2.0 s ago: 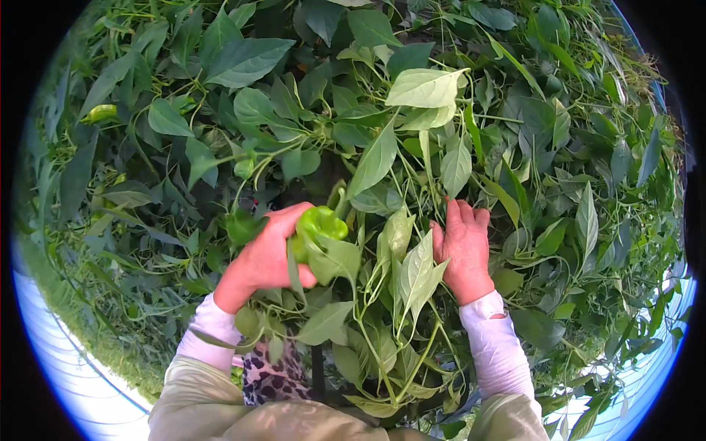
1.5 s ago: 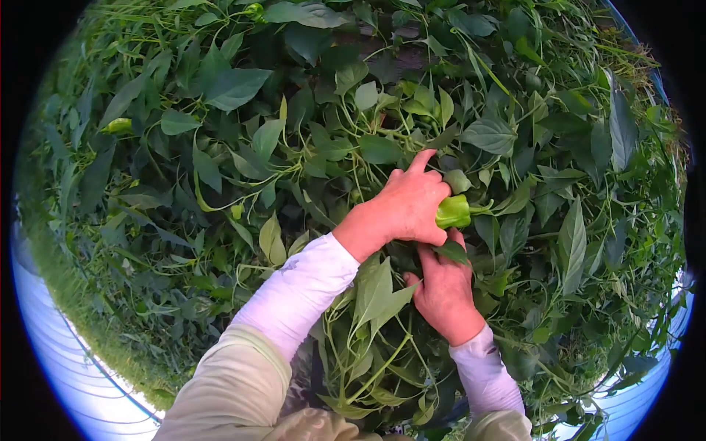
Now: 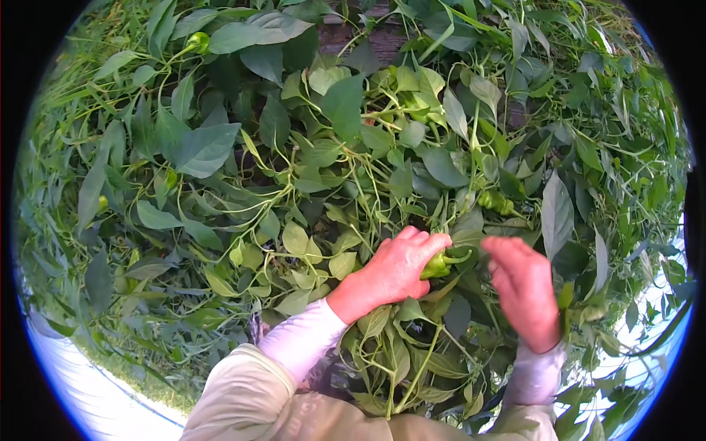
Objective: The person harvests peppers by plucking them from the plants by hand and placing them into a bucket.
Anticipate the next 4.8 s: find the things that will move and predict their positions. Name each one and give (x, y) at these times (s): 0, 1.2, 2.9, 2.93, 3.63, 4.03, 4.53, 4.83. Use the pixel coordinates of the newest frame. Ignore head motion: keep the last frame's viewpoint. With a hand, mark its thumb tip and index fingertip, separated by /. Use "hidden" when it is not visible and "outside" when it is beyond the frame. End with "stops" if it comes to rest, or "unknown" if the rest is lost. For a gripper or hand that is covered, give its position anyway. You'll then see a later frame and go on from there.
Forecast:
stout green pepper: (437, 266) (436, 271) (397, 218) (400, 220) hidden hidden hidden hidden
long light green pepper: (425, 108) (420, 108) (398, 257) (398, 259) (420, 277) (398, 270) (386, 264) (386, 266)
left hand: (422, 282)/(445, 242) (423, 291)/(439, 248) (378, 230)/(399, 194) (383, 234)/(402, 198) (424, 268)/(422, 229) (401, 267)/(401, 222) (388, 260)/(394, 221) (388, 263)/(394, 222)
right hand: (494, 265)/(491, 242) (429, 112)/(439, 109) (436, 324)/(426, 274) (442, 313)/(430, 261) (489, 126)/(497, 125) (477, 44)/(474, 40) (452, 29)/(447, 33) (479, 15)/(460, 14)

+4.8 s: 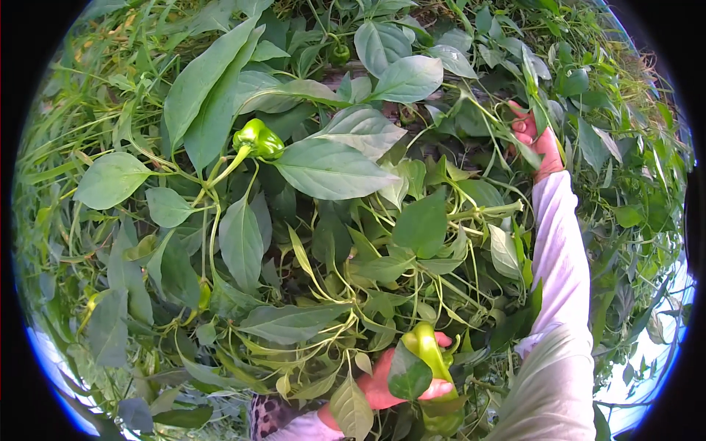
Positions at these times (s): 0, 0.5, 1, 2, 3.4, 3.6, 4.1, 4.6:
long light green pepper: (435, 380) (419, 374) (418, 366) (461, 395) outside outside outside outside
long curved green pepper: hidden hidden hidden (487, 219) hidden hidden outside hidden
leafy pepper branch: hidden hidden hidden (373, 227) hidden hidden (600, 423) hidden
left hand: (448, 389)/(445, 343) (432, 386)/(434, 338) (426, 375)/(429, 331) (456, 425)/(467, 380) unknown
right hand: (530, 110)/(509, 104) (508, 117)/(511, 117) (513, 115)/(517, 113) (460, 272)/(448, 261) unknown

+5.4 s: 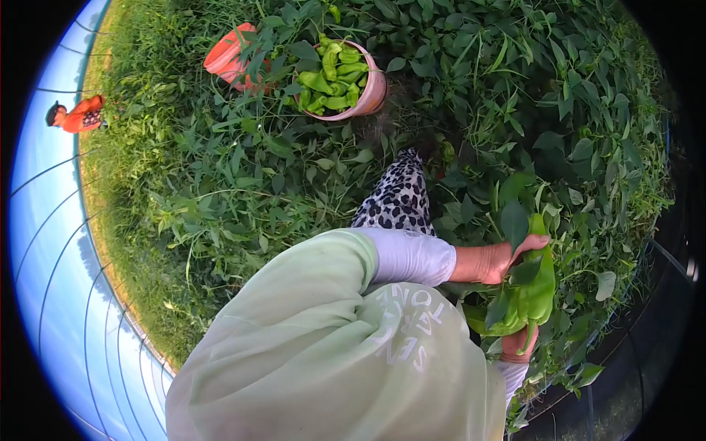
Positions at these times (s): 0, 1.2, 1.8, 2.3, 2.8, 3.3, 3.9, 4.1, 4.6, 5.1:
stout green pepper: (536, 295) hidden (473, 231) (491, 237) (465, 190) (535, 192) (413, 130) (360, 132) (318, 59) (355, 72)
long light green pepper: (518, 291) (495, 284) (449, 223) (463, 241) (442, 210) (498, 193) (382, 141) (335, 142) (316, 69) (333, 76)
long curved green pepper: (481, 320) hidden (491, 286) (483, 290) (503, 294) (468, 279) (496, 306) (531, 308) (487, 300) (457, 238)
leafy pepper branch: hidden hidden (548, 219) (532, 198) (503, 180) (471, 162) (515, 234) (545, 233) (516, 234) (475, 179)
left hand: (544, 235)/(550, 260) (504, 273)/(500, 270) (450, 185)/(481, 204) (470, 218)/(502, 220) (437, 182)/(473, 187) (505, 164)/(535, 171) (365, 114)/(388, 102) (320, 118)/(335, 106) (321, 80)/(308, 62) (335, 90)/(331, 60)
right hand: (533, 312)/(526, 294) (499, 304)/(496, 290) (537, 278)/(527, 251) (513, 269)/(507, 241) (520, 254)/(513, 237) (513, 262)/(504, 225) (535, 302)/(529, 274) (573, 311)/(566, 282) (531, 293)/(522, 276) (506, 219)/(491, 211)

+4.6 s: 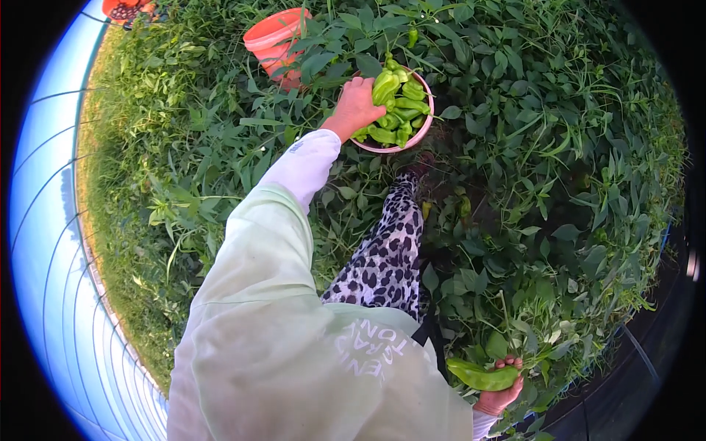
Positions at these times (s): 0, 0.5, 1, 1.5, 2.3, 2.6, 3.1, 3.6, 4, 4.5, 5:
stout green pepper: (386, 86) (412, 110) hidden hidden hidden hidden hidden hidden hidden hidden hidden
long light green pepper: (381, 97) (394, 111) stops
long curved green pepper: (483, 376) (479, 324) (493, 270) (486, 335) (485, 368) (486, 370) (476, 335) (435, 276) (427, 250) (453, 242) hidden
leafy pepper branch: (524, 325) (506, 270) (536, 243) (540, 318) (552, 361) (546, 364) (558, 422) hidden hidden hidden hidden
left hand: (382, 110)/(374, 84) (386, 121)/(391, 86) (482, 250)/(492, 235) (477, 352)/(502, 337) (481, 377)/(495, 364) (474, 383)/(486, 371) (487, 346)/(492, 334) (451, 290)/(446, 276) (441, 261)/(434, 252) (459, 250)/(453, 242) (449, 251)/(442, 245)
right hand: (523, 378)/(518, 361) (524, 317)/(514, 306) (528, 281)/(520, 262) (507, 339)/(500, 322) (514, 374)/(536, 359) (515, 371)/(530, 369) (539, 430)/(537, 433) (461, 274)/(476, 254) (512, 338)/(519, 327) (506, 314)/(515, 301) (454, 207)/(460, 202)

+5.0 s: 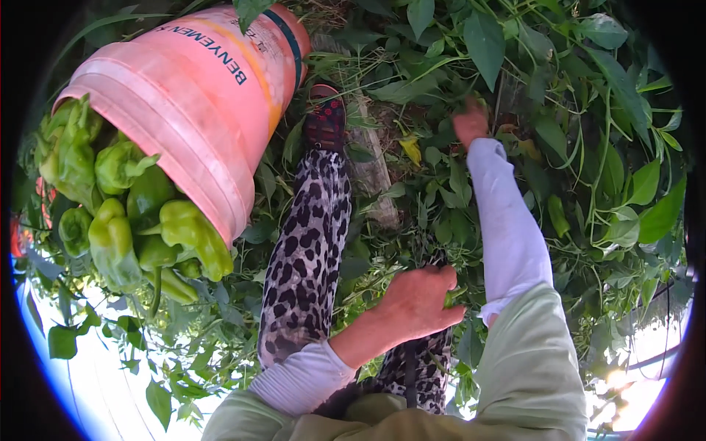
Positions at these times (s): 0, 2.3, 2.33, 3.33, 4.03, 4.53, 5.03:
long curved green pepper: hidden (466, 242) (469, 242) (492, 247) (511, 258) (517, 264) (518, 266)
left hand: (457, 309)/(445, 286) (476, 274)/(463, 255) (477, 279)/(461, 258) (498, 291)/(480, 266) (506, 306)/(490, 273) (509, 311)/(496, 276) (509, 312)/(498, 277)
right hand: (454, 117)/(459, 97) (497, 122)/(508, 100) (454, 109)/(455, 82) (602, 64)/outside unknown

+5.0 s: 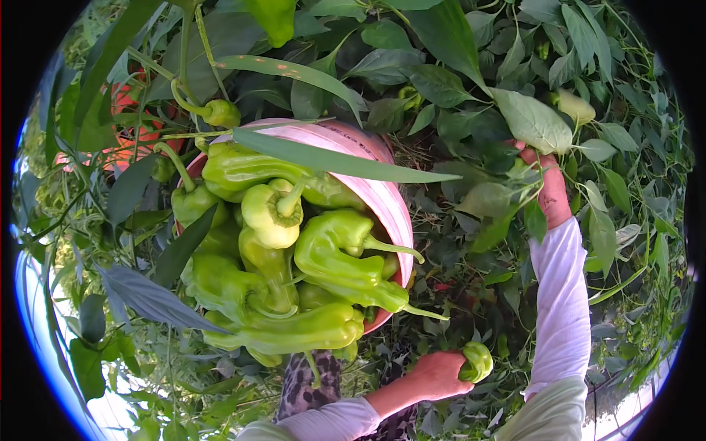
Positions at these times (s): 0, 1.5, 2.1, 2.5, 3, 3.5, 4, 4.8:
long curved green pepper: (474, 362) (477, 361) (452, 408) outside outside outside outside (194, 387)
small green pepper: (524, 173) (493, 191) (532, 345) outside outside outside outside hidden
wide pale green pepper: hidden (459, 169) (484, 368) outside outside outside (69, 383) (149, 298)
left hand: (468, 385)/(460, 368) (468, 385)/(462, 367) (471, 388)/(487, 370) outside outside outside (78, 395)/(65, 371) (138, 321)/(174, 297)
right hand: (523, 142)/(513, 134) (485, 141)/(467, 123) (557, 339)/(556, 317) outside outside outside outside/(498, 432) (251, 235)/(280, 183)

